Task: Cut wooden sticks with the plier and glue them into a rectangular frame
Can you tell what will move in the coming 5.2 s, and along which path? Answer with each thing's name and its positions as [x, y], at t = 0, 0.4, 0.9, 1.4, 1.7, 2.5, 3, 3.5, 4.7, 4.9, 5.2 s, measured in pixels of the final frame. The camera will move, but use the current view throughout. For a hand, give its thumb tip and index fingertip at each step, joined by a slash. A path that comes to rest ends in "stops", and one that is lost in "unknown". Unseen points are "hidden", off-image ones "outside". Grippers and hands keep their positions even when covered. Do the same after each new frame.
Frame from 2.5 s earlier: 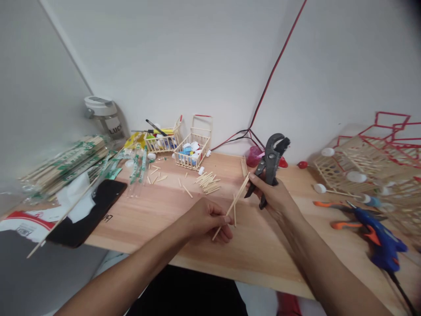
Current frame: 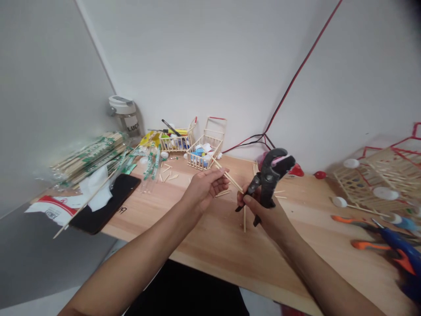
black cutting pliers: [269, 180] [270, 183] [254, 185] [247, 185] [244, 187] [241, 191] [240, 195] [241, 196] [238, 195] [235, 193] [235, 193]
long wooden stick: [227, 176] [229, 177] [225, 171] [229, 167] [230, 170] [217, 180] [225, 189] [227, 190] [224, 188] [222, 185] [223, 184]
short wooden stick: [234, 183] [236, 187] [231, 186] [232, 188] [231, 189] [209, 202] [215, 211] [215, 210] [211, 207] hidden hidden
left hand: [226, 170]/[229, 171] [234, 172]/[233, 176] [236, 177]/[230, 185] [238, 178]/[233, 189] [237, 179]/[230, 192] [222, 191]/[222, 196] [229, 198]/[230, 203] [232, 199]/[231, 203] [223, 194]/[220, 206] [221, 191]/[217, 204] [221, 191]/[216, 204]
right hand: [243, 196]/[242, 194] [242, 199]/[245, 201] [236, 201]/[238, 207] [234, 203]/[239, 212] [231, 205]/[237, 214] [245, 204]/[238, 202] [245, 204]/[243, 214] [246, 206]/[243, 216] [239, 204]/[253, 218] [237, 203]/[249, 214] [236, 201]/[248, 213]

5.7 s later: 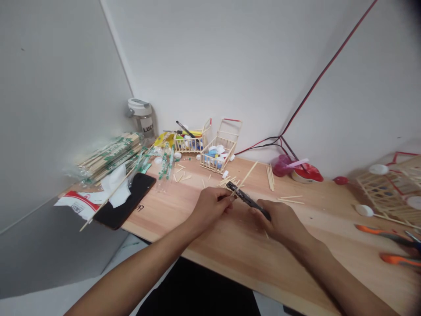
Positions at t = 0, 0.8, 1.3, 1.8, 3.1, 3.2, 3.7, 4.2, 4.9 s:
black cutting pliers: [248, 199] [261, 190] [260, 190] [263, 189] [315, 175] [310, 176] [290, 180] [280, 183] [284, 183]
short wooden stick: hidden hidden hidden hidden [271, 193] [267, 197] [257, 210] [253, 215] [255, 215]
bunch of cut wooden sticks: hidden [167, 175] hidden hidden [214, 180] [211, 173] [248, 206] [250, 209] [253, 209]
left hand: [235, 198]/[232, 209] [177, 160]/[176, 169] [165, 174]/[166, 177] [159, 160]/[161, 165] [225, 185]/[222, 192] [222, 179]/[222, 184] [263, 201]/[269, 211] [266, 205]/[275, 214] [271, 205]/[274, 213]
right hand: [250, 209]/[260, 219] [263, 201]/[275, 213] [261, 200]/[275, 214] [265, 199]/[276, 212] [287, 183]/[291, 189] [283, 185]/[287, 191] [269, 192]/[271, 200] [263, 194]/[267, 202] [267, 193]/[269, 204]

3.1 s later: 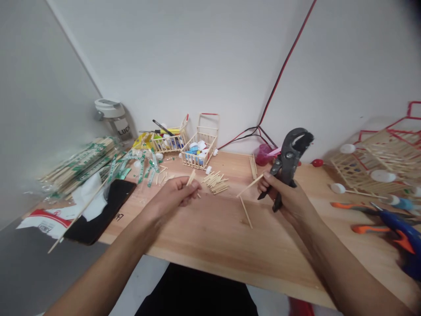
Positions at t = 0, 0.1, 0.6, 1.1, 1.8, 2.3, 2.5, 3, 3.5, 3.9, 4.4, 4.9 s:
black cutting pliers: [287, 162] [283, 164] [266, 170] [258, 174] [260, 174] [257, 174] [267, 169] [278, 165] [277, 166] [279, 166] [277, 167] [260, 174]
short wooden stick: [250, 185] [246, 189] [238, 204] [234, 209] [236, 209] [235, 208] [239, 197] [244, 188] [243, 186] [247, 186] [243, 188] [238, 182]
bunch of cut wooden sticks: [191, 179] [187, 173] [229, 201] [231, 204] [233, 203] [231, 202] [228, 197] [226, 198] [225, 194] [226, 192] [222, 190] [218, 178]
left hand: [202, 183]/[202, 191] [198, 177]/[201, 183] [241, 194]/[248, 203] [245, 198]/[254, 206] [248, 197]/[253, 205] [249, 196]/[252, 207] [242, 192]/[249, 202] [237, 194]/[247, 202] [239, 193]/[241, 202] [241, 197]/[239, 206] [232, 194]/[230, 204] [220, 185]/[215, 197]
right hand: [263, 174]/[267, 178] [259, 176]/[264, 181] [247, 184]/[251, 192] [242, 187]/[248, 194] [245, 186]/[249, 196] [242, 188]/[248, 195] [249, 181]/[252, 187] [256, 176]/[258, 182] [255, 177]/[257, 181] [263, 175]/[259, 178] [258, 179]/[257, 183] [248, 187]/[251, 195]

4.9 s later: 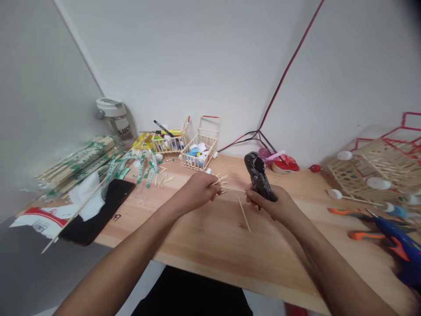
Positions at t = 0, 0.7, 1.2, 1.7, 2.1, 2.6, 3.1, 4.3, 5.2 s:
black cutting pliers: [259, 178] [258, 180] [255, 187] [251, 183] [254, 183] [252, 182] hidden [328, 166] [262, 181]
short wooden stick: [238, 185] [232, 177] [231, 180] [231, 181] [234, 180] [232, 180] [259, 213] hidden hidden
bunch of cut wooden sticks: [218, 181] [221, 173] [218, 173] [220, 175] [222, 176] [225, 176] [256, 209] [131, 155] [178, 174]
left hand: [219, 187]/[215, 199] [240, 173]/[239, 180] [239, 174]/[232, 185] [242, 177]/[232, 189] [242, 175]/[238, 190] [239, 176]/[238, 186] [267, 206]/[265, 224] [146, 158]/[149, 160] [186, 177]/[188, 185]
right hand: [247, 190]/[251, 199] [239, 190]/[242, 202] [237, 200]/[240, 198] [236, 198]/[241, 204] [236, 196]/[243, 205] [237, 195]/[241, 205] unknown

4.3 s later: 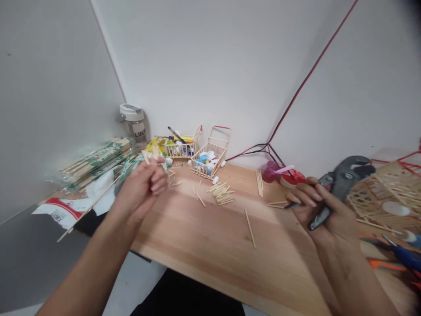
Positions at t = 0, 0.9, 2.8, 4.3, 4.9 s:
black cutting pliers: [340, 184] [272, 193] [349, 188] [336, 186] [334, 186]
bunch of cut wooden sticks: [151, 157] [190, 178] [248, 236] [265, 236] [267, 237]
left hand: [163, 161]/[165, 163] [198, 182]/[199, 190] [249, 223]/[250, 227] [253, 226]/[250, 227] [254, 226]/[251, 227]
right hand: [314, 186]/[315, 183] [259, 209]/[253, 211] [333, 189]/[327, 181] [322, 188]/[318, 183] [320, 188]/[320, 185]

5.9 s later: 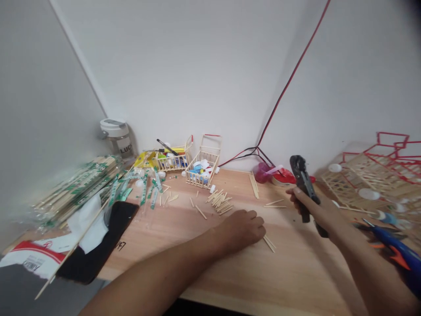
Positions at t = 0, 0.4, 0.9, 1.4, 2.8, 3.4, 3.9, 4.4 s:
black cutting pliers: [304, 186] [318, 224] [316, 229] [315, 234] [305, 220] [318, 224] stops
left hand: [257, 235]/[255, 234] [258, 238]/[256, 237] [260, 239]/[259, 238] [259, 239]/[258, 238] [266, 241]/[265, 240] [263, 240]/[263, 239] [259, 235]/[260, 234] [258, 233]/[256, 233]
right hand: [292, 189]/[291, 195] [306, 230]/[318, 231] unknown

